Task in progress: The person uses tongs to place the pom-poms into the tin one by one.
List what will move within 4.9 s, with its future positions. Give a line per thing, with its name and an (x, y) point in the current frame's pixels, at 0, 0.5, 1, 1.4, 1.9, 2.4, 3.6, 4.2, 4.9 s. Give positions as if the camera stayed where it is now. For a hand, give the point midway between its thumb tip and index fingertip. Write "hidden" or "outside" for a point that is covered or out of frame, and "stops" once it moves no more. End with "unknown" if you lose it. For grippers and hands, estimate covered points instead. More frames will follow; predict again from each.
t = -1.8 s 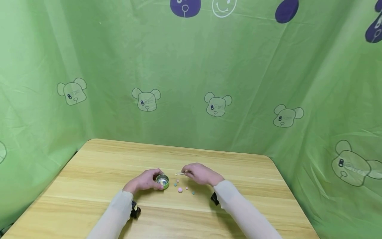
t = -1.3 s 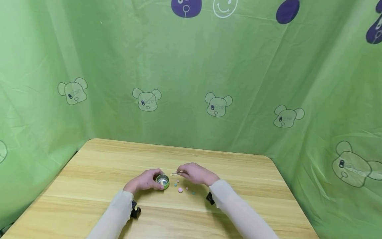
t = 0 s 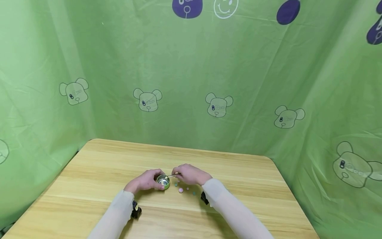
small metal tongs: (173, 175) (173, 174) (182, 175) (190, 178) (196, 180) (198, 186) (203, 191) stops
right hand: (183, 175) (183, 174) (191, 175) (199, 177) (205, 181) (208, 185) (212, 191) stops

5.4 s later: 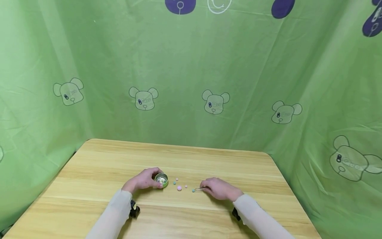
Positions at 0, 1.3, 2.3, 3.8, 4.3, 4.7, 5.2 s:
small metal tongs: (202, 189) (200, 188) (197, 185) (173, 173) stops
teal pom-pom: (193, 191) (192, 189) (189, 187) (166, 175) (163, 176) stops
right hand: (211, 188) (209, 187) (208, 185) (184, 173) stops

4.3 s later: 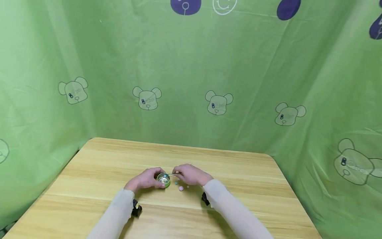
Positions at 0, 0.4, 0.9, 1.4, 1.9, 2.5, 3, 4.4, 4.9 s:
small metal tongs: (173, 174) (173, 174) (173, 175) (176, 174) (186, 174) (194, 178) (196, 183) (196, 184) (196, 181)
right hand: (183, 174) (183, 174) (184, 174) (187, 174) (195, 174) (203, 178) (206, 183) (205, 184) (205, 181)

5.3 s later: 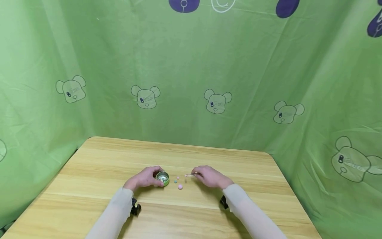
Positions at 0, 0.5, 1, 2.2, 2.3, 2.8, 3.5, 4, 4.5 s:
small metal tongs: (193, 175) (191, 171) (186, 170) (175, 169) (175, 170) (172, 171) stops
small pink pom-pom: (186, 175) (183, 173) (178, 170) (168, 171) (167, 171) (165, 173) (163, 174) (163, 177) hidden
right hand: (203, 174) (200, 172) (195, 170) (185, 169) (184, 170) (182, 171) stops

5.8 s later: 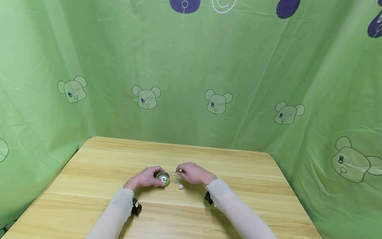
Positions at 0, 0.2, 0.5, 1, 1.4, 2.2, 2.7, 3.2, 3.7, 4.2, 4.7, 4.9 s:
small metal tongs: (177, 173) (180, 174) (185, 176) (188, 181) (188, 183) (188, 183) (188, 183) (189, 181) (187, 175) (182, 171) (176, 171) (175, 171)
large pink pom-pom: (181, 187) (181, 187) (181, 187) (181, 187) (181, 187) (182, 187) (183, 187) (182, 183) (180, 178) (176, 174) (169, 173) (168, 174)
right hand: (187, 172) (190, 173) (195, 176) (199, 181) (197, 183) (197, 183) (198, 183) (198, 180) (197, 175) (191, 172) (185, 171) (184, 171)

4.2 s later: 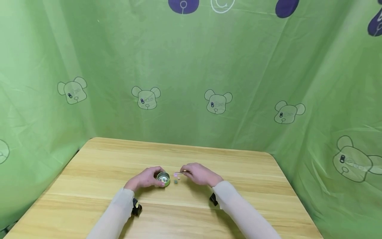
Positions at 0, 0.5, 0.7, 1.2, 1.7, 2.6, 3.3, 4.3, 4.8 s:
small metal tongs: (182, 172) (176, 171) (175, 172) (172, 173) (172, 172) (187, 173) (186, 175) stops
large pink pom-pom: (175, 175) (169, 174) (168, 175) (166, 176) (165, 180) stops
right hand: (191, 172) (185, 171) (184, 172) (182, 173) (182, 172) (197, 173) (196, 176) stops

